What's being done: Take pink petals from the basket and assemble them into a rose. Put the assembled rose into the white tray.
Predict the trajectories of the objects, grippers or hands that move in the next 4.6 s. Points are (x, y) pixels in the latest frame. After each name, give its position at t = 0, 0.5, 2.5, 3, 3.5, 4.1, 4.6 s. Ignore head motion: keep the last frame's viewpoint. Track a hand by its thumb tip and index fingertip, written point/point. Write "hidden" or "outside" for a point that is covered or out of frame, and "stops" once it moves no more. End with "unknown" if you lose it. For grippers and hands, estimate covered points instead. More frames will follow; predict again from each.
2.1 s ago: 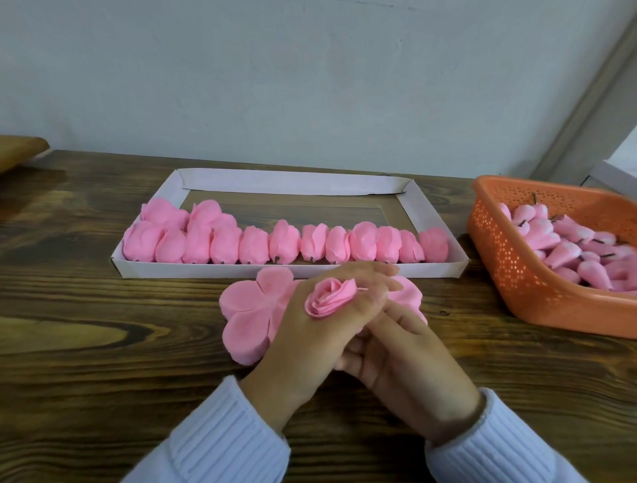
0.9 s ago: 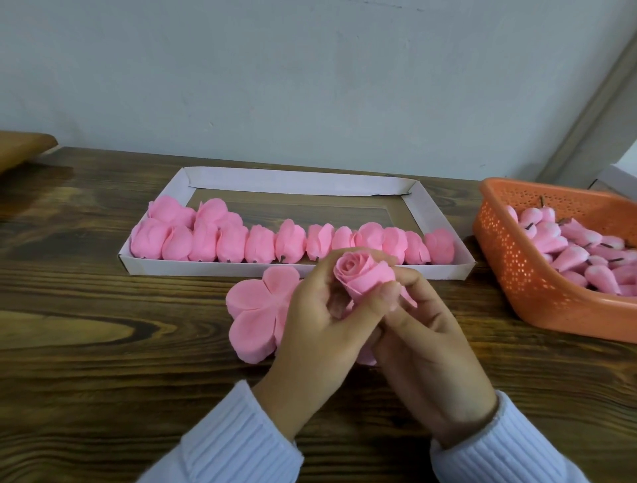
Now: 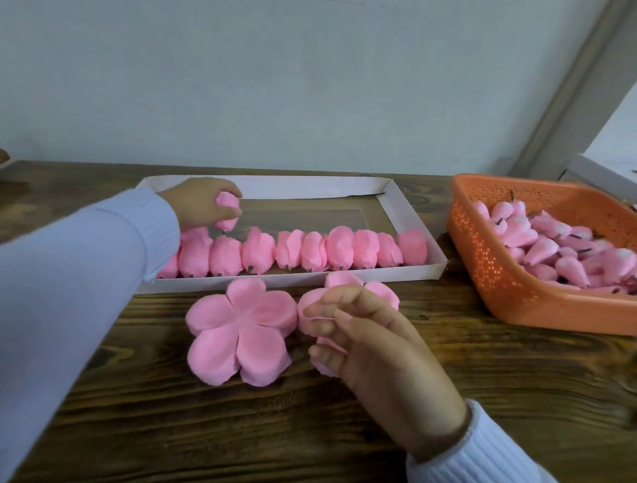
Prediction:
pink assembled rose: (227, 210) (199, 222) (149, 226) stops
pink rose bud with stem: hidden hidden hidden hidden (473, 227) (424, 287) (417, 281)
pink five-petal layer: (346, 291) (346, 291) (346, 291) (346, 291) (346, 291) (346, 291) (341, 315)
left hand: (237, 212)/(240, 199) (213, 217)/(205, 219) (318, 310)/(323, 310) (314, 309)/(321, 292) (317, 310)/(327, 291) (298, 334)/(329, 309) (326, 276)/(321, 288)
right hand: (329, 320)/(317, 303) (316, 335)/(304, 320) unknown

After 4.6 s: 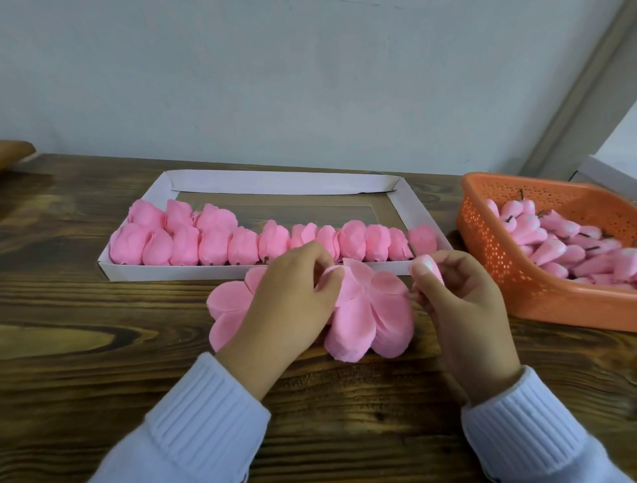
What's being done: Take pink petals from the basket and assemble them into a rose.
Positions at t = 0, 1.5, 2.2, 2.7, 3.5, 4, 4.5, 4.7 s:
pink rose bud with stem: (429, 271) (404, 289) (367, 313) (357, 308) (342, 298) (347, 303) (363, 302) (359, 296)
pink five-petal layer: (358, 299) (380, 283) (380, 320) (367, 313) hidden hidden hidden hidden
left hand: (341, 265)/(336, 276) (366, 269)/(360, 294) (405, 299)/(397, 264) (396, 290)/(394, 274) (377, 302)/(358, 241) (389, 307)/(370, 239) (403, 313)/(381, 258) (400, 301)/(369, 238)
right hand: (417, 264)/(417, 261) (385, 292)/(390, 272) (369, 337)/(340, 279) (357, 332)/(331, 278) (340, 289)/(337, 284) (349, 282)/(346, 283) (372, 271)/(368, 275) (334, 295)/(329, 263)

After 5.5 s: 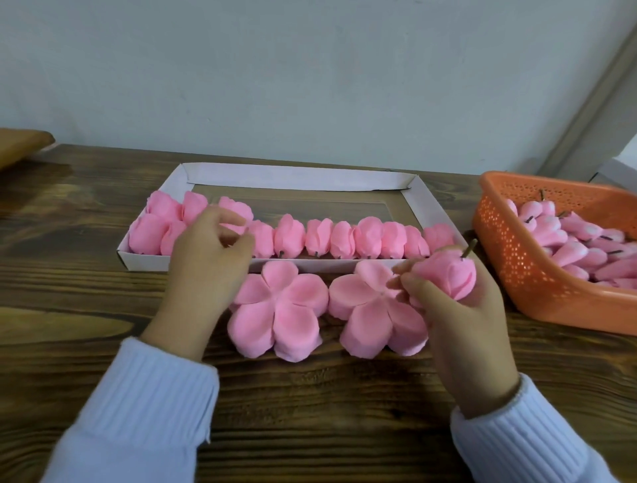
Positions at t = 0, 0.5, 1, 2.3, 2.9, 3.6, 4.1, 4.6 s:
pink rose bud with stem: (447, 275) (433, 280) (428, 281) (428, 282) (429, 283) (382, 304) (399, 299) (376, 309)
pink five-petal layer: (277, 301) (277, 301) (277, 301) (278, 300) (293, 278) (360, 247) (395, 274) (395, 301)
left hand: (243, 232)/(246, 219) (257, 261)/(255, 272) (250, 283)/(249, 281) (242, 273)/(237, 270) (277, 248)/(268, 258) (334, 258)/(353, 232) (359, 286)/(402, 247) (356, 235)/(392, 254)
right hand: (400, 279)/(407, 263) (391, 281)/(397, 273) (388, 283)/(393, 277) (390, 284)/(393, 278) (390, 284)/(395, 281) (345, 303)/(357, 319) (366, 284)/(373, 322) (333, 332)/(360, 339)

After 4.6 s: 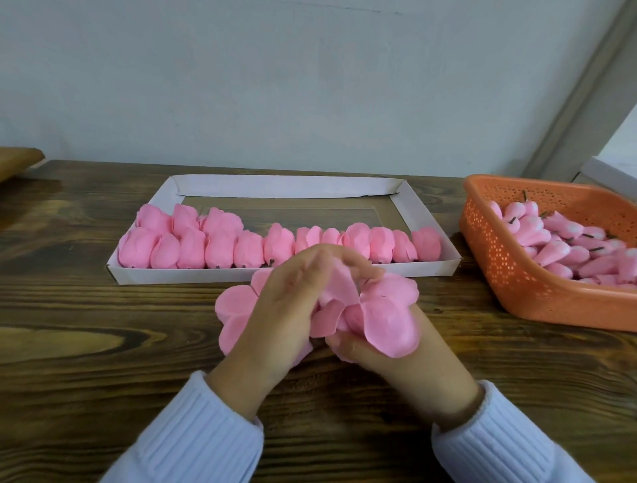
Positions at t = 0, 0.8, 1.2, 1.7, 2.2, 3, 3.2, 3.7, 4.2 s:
pink rose bud with stem: (360, 315) (365, 304) (346, 308) (353, 313) (344, 303) (356, 318) (361, 306) (368, 306) (359, 312)
pink five-petal layer: (370, 307) (369, 306) (354, 314) hidden hidden hidden hidden hidden hidden
left hand: (336, 244)/(374, 260) (362, 273)/(356, 276) (353, 265)/(351, 266) (409, 328)/(379, 265) (379, 304)/(364, 277) (390, 335)/(381, 245) (395, 331)/(382, 246) (374, 319)/(359, 222) (391, 330)/(386, 250)
right hand: (321, 338)/(346, 344) (343, 345)/(332, 304) (387, 260)/(316, 271) (379, 266)/(302, 284) (376, 276)/(372, 235) (338, 298)/(338, 303) (369, 266)/(371, 284) (363, 274)/(377, 284) (357, 290)/(374, 298)

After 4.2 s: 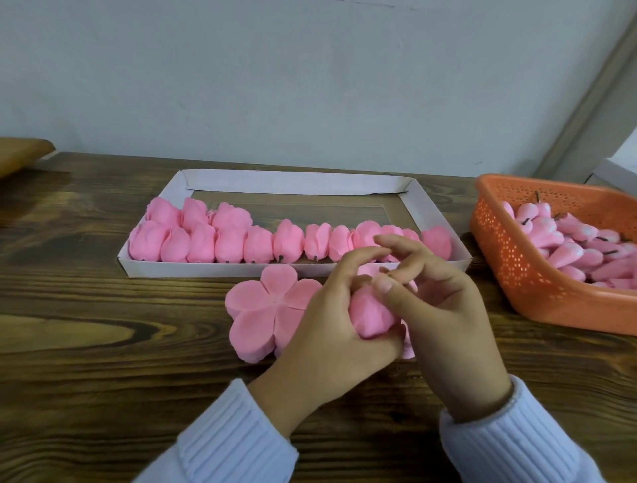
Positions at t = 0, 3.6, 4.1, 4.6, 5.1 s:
pink rose bud with stem: (372, 310) (366, 300) (357, 299) (360, 299) (328, 275)
left hand: (403, 329)/(401, 248) (416, 331)/(396, 260) (413, 312)/(398, 273) (415, 321)/(390, 264) (385, 288)/(362, 259)

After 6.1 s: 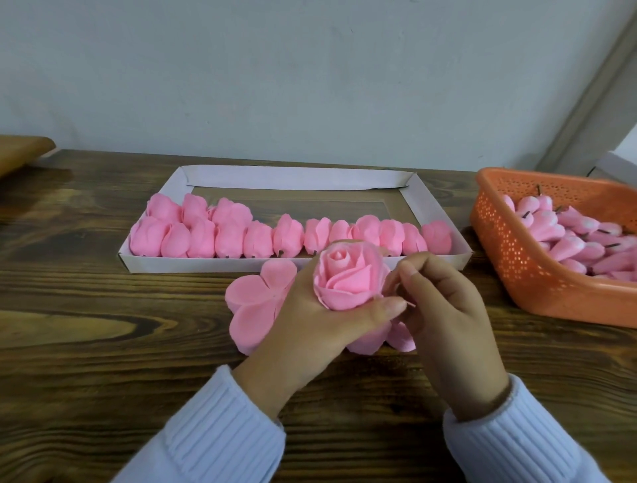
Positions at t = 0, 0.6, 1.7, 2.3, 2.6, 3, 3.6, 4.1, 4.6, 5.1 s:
pink rose bud with stem: (348, 275) (348, 278) (354, 283) (349, 274) (348, 274) (362, 289) (334, 274) (329, 273) (352, 287) (356, 293)
left hand: (402, 306)/(393, 269) (402, 301)/(397, 267) (408, 317)/(388, 285) (400, 301)/(388, 290) (400, 308)/(392, 280) (411, 335)/(411, 274) (386, 281)/(381, 287) (381, 279)/(375, 267) (407, 307)/(394, 286) (410, 317)/(404, 284)
right hand: (397, 270)/(394, 291) (379, 285)/(376, 258) (377, 286)/(380, 281) (384, 281)/(387, 284) (381, 289)/(393, 270) (374, 295)/(396, 271) (366, 291)/(351, 315) (345, 301)/(340, 335) (361, 296)/(318, 270) (376, 301)/(324, 270)

